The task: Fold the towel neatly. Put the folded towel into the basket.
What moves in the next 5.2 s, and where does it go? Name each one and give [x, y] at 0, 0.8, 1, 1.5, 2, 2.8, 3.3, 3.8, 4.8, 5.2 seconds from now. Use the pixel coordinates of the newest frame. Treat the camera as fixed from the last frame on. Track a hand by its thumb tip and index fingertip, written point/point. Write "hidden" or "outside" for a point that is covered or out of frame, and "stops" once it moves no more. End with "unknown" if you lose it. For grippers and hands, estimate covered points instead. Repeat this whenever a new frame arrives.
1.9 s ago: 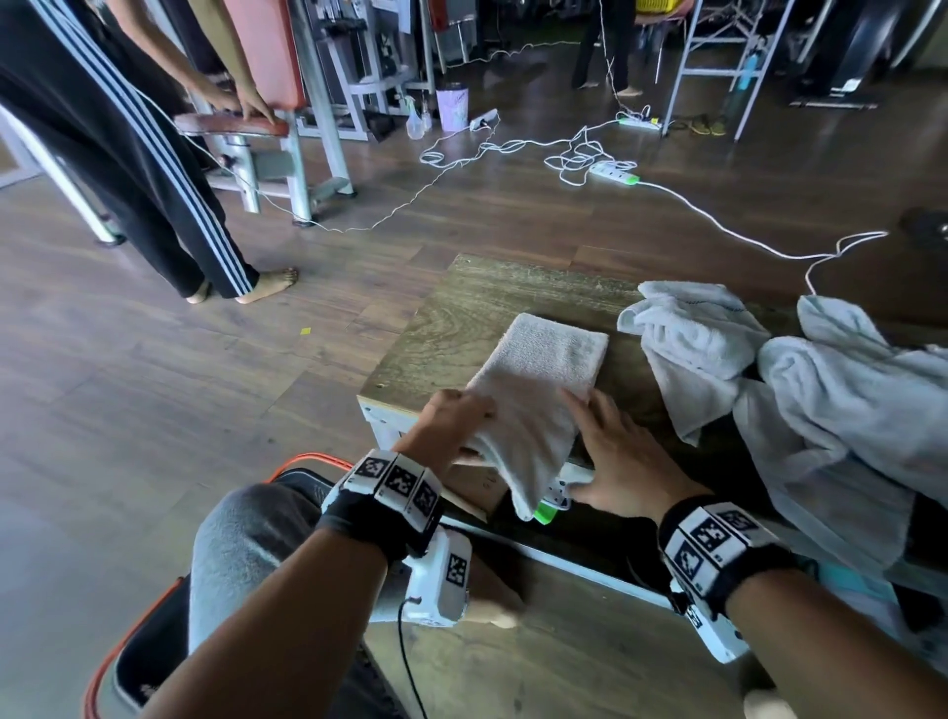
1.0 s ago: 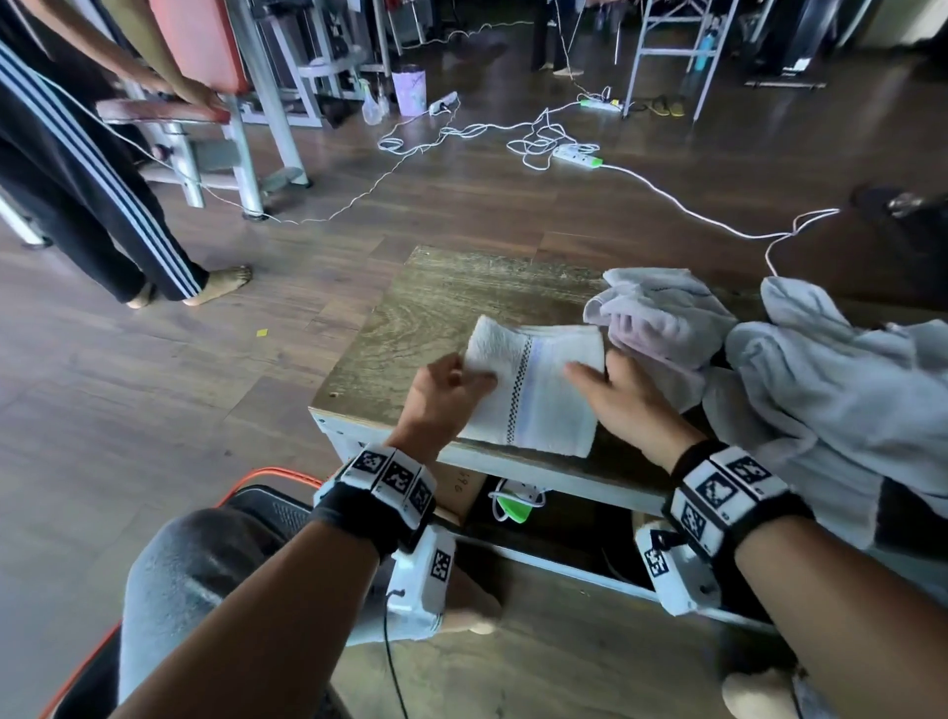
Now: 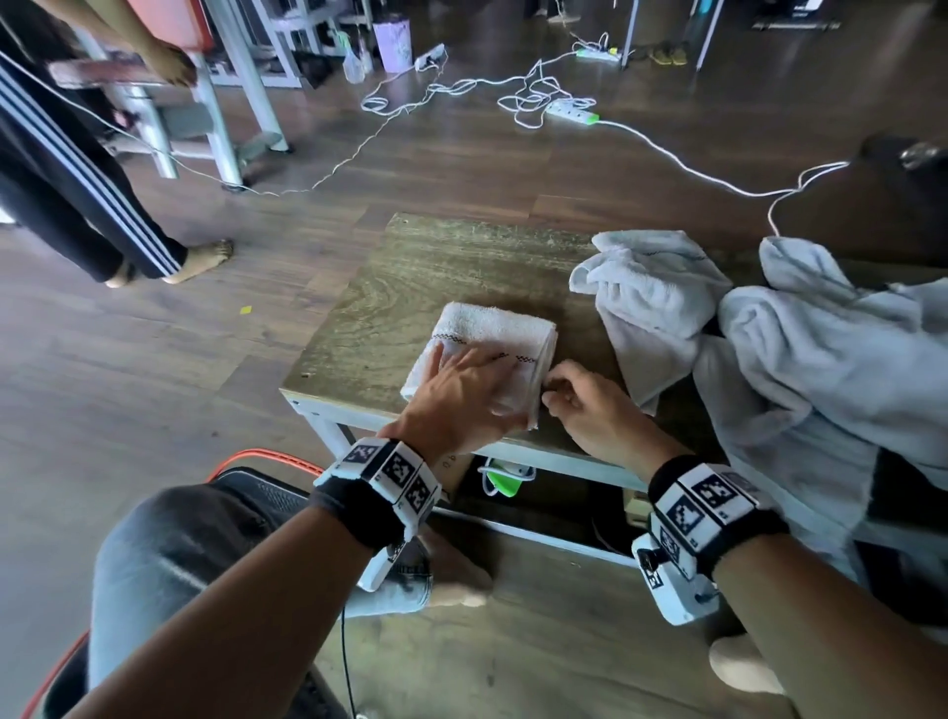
white hand towel with checkered stripe: [486, 360] [485, 358] [484, 358] [500, 369] [512, 373] [507, 386] [502, 384] [514, 416] [333, 382] [81, 467]
left hand: [533, 420]/[519, 358] [552, 419]/[538, 366] [542, 402]/[545, 376] [521, 396]/[506, 350] [507, 384]/[493, 334] [479, 377]/[473, 338] [477, 384]/[458, 357] [478, 397]/[453, 391] [261, 377]/[248, 393] outside
right hand: [545, 393]/[540, 386] [548, 414]/[545, 366] [552, 398]/[530, 358] [524, 377]/[540, 372] [521, 378]/[537, 334] [541, 373]/[558, 335] [540, 380]/[561, 341] [544, 408]/[567, 364] [397, 342]/[402, 325] [161, 401]/[190, 411]

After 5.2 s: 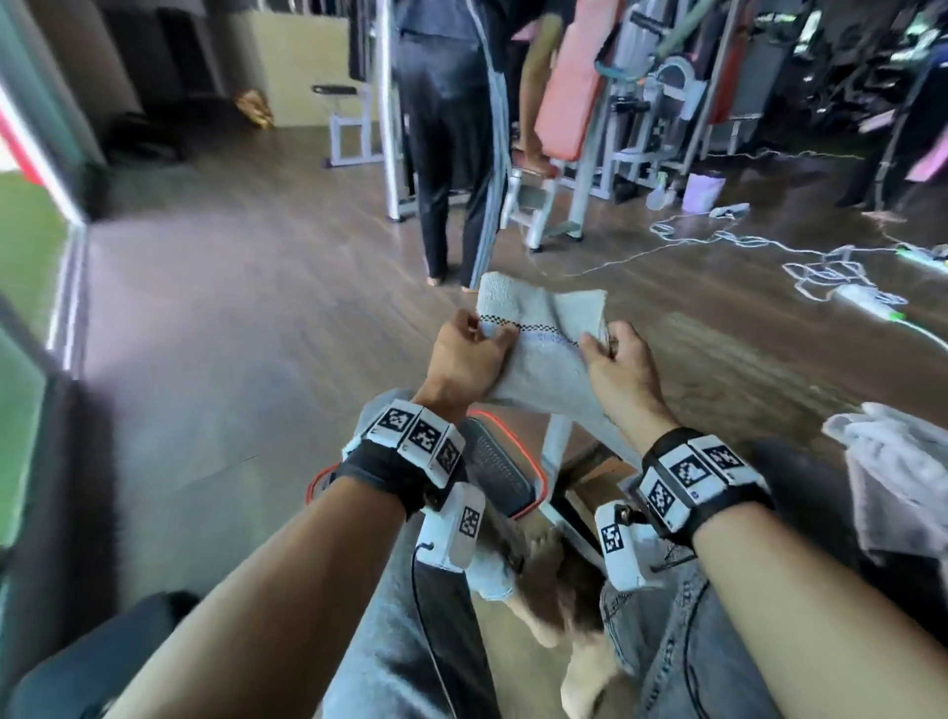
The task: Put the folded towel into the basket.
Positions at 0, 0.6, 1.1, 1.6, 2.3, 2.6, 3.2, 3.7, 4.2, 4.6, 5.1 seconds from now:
white hand towel with checkered stripe: [542, 344] [424, 435] [450, 478] [457, 491] [452, 492] [453, 491] [454, 493] [453, 493] [465, 494] stops
left hand: [512, 324]/[495, 331] [404, 433]/[402, 447] [428, 493]/[425, 488] [445, 501]/[450, 504] [448, 493]/[446, 503] [434, 492]/[437, 495] [433, 503]/[441, 496] [459, 526]/[461, 520] [441, 457]/[436, 463] [443, 390]/[446, 402] [518, 346]/[516, 359]
right hand: [587, 335]/[594, 347] [463, 413]/[472, 390] [467, 459]/[463, 463] [461, 479]/[471, 483] [464, 480]/[467, 476] [465, 481]/[464, 482] [472, 487]/[478, 495] [463, 476]/[466, 471] [470, 436]/[467, 445] [478, 379]/[479, 395] [546, 344]/[536, 359]

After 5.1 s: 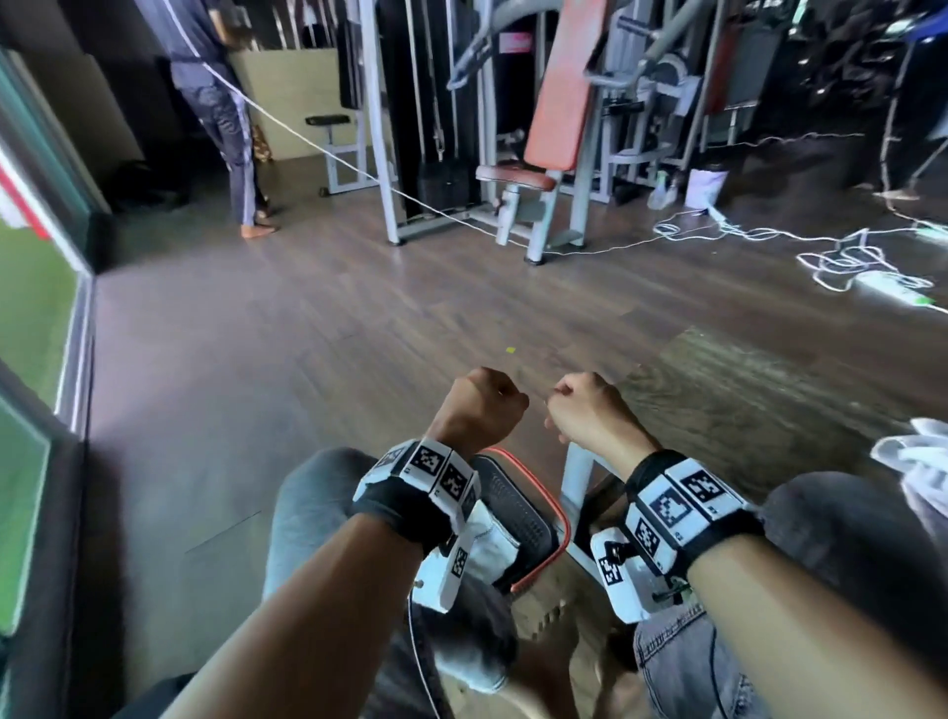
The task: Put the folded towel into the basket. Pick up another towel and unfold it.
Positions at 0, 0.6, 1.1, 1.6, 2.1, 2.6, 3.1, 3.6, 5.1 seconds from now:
white striped towel with pink tinge: [921, 467] [921, 467] [921, 467] [921, 467] [882, 508] [847, 493] [869, 509] [897, 531] [849, 524]
left hand: [523, 399]/[521, 414] [754, 457]/[742, 467] [871, 582]/[882, 615] outside/[914, 576] [914, 455]/[926, 484] [767, 350]/[760, 341] [944, 475]/[923, 495] outside [902, 486]/[880, 488]
right hand: [553, 399]/[543, 414] [821, 476]/[805, 489] outside outside [931, 574]/[946, 533] outside outside outside outside

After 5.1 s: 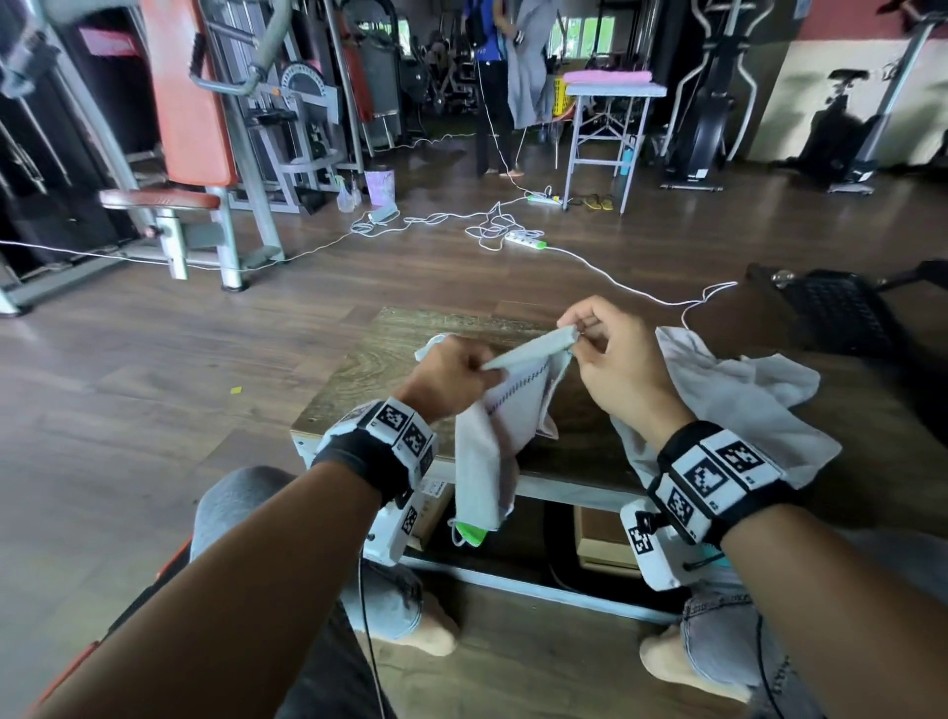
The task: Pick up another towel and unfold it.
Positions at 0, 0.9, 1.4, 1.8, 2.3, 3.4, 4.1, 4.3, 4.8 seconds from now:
white striped towel with pink tinge: [504, 415] [508, 423] [507, 423] [497, 429] [543, 280] [546, 281] [536, 339] [528, 365] [517, 439]
left hand: [503, 374]/[492, 382] [464, 416]/[452, 414] [454, 393]/[443, 395] [479, 416]/[484, 400] [480, 248]/[473, 239] [484, 244]/[472, 243] [450, 337]/[433, 326] [433, 357]/[417, 351] [408, 420]/[406, 429]
right hand: [579, 342]/[560, 331] [572, 441]/[594, 439] [576, 395]/[575, 395] [519, 411]/[520, 408] [607, 250]/[605, 248] [620, 250]/[615, 252] [621, 354]/[628, 366] [624, 378]/[631, 385] [616, 434]/[642, 447]

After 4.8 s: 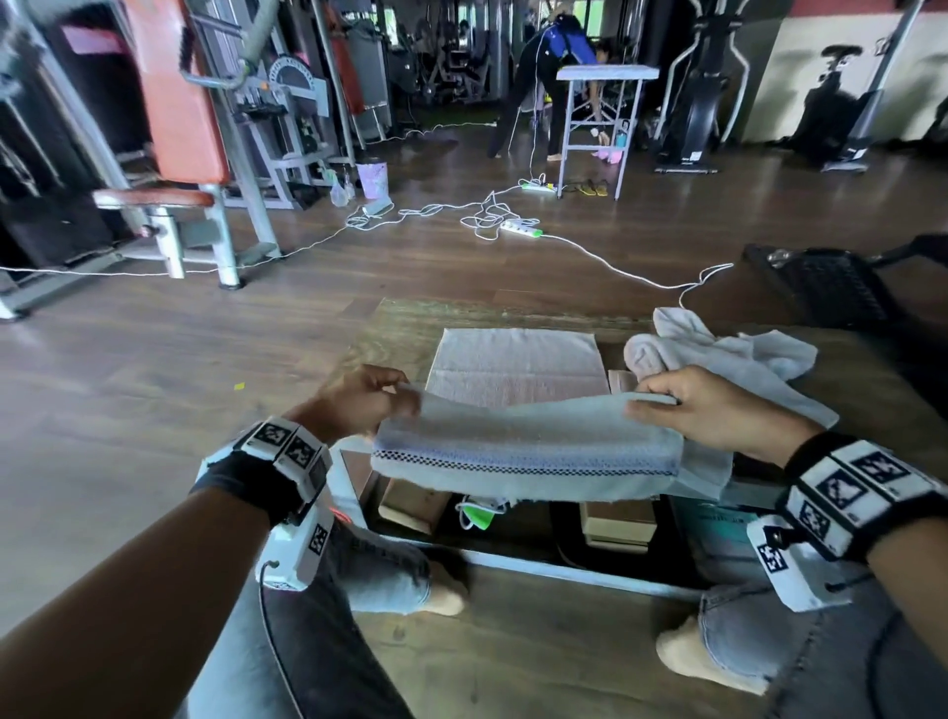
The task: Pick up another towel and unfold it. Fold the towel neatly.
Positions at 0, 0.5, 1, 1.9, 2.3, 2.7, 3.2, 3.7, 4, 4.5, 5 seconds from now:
white striped towel with pink tinge: [523, 420] [525, 396] [520, 401] [521, 392] [527, 400] [539, 396] stops
left hand: [416, 403]/[415, 412] [440, 327]/[427, 342] [451, 314]/[443, 322] [442, 377]/[440, 363] [544, 376]/[547, 357] [558, 353]/[567, 352] [564, 352]/[565, 347] [558, 344]/[563, 335] [559, 345]/[563, 336] [560, 349]/[566, 341] [567, 342]/[572, 337]
right hand: [620, 408]/[646, 421] [614, 337]/[620, 347] [579, 322]/[587, 328] [586, 344]/[583, 338] [573, 384]/[565, 376] [572, 361]/[570, 354] [573, 356]/[563, 345] [567, 355]/[570, 339] [571, 348]/[578, 342] [571, 346]/[575, 344] [580, 345]/[582, 344]

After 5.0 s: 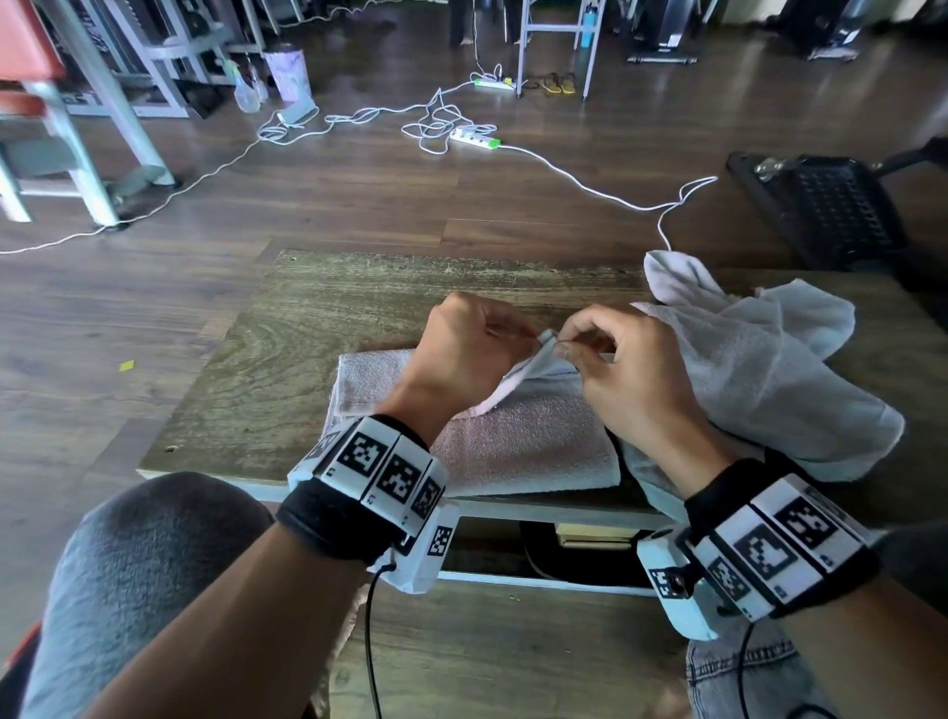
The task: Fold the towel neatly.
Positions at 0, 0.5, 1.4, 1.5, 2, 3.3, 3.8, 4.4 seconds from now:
white striped towel with pink tinge: [493, 427] [493, 428] [493, 428] [493, 427] [490, 427] [492, 424] [471, 429] [431, 398]
left hand: [534, 343]/[541, 334] [534, 350]/[545, 337] [541, 352]/[539, 344] [541, 353]/[540, 346] [549, 355]/[528, 336] [347, 334]/[337, 331] [229, 296]/[232, 284] [201, 243]/[189, 237]
right hand: [555, 345]/[557, 345] [556, 342]/[556, 345] [548, 351]/[544, 322] [547, 357]/[536, 332] [556, 341]/[552, 337] [674, 281]/[671, 277] [712, 237]/[714, 248] [657, 205]/[667, 219]

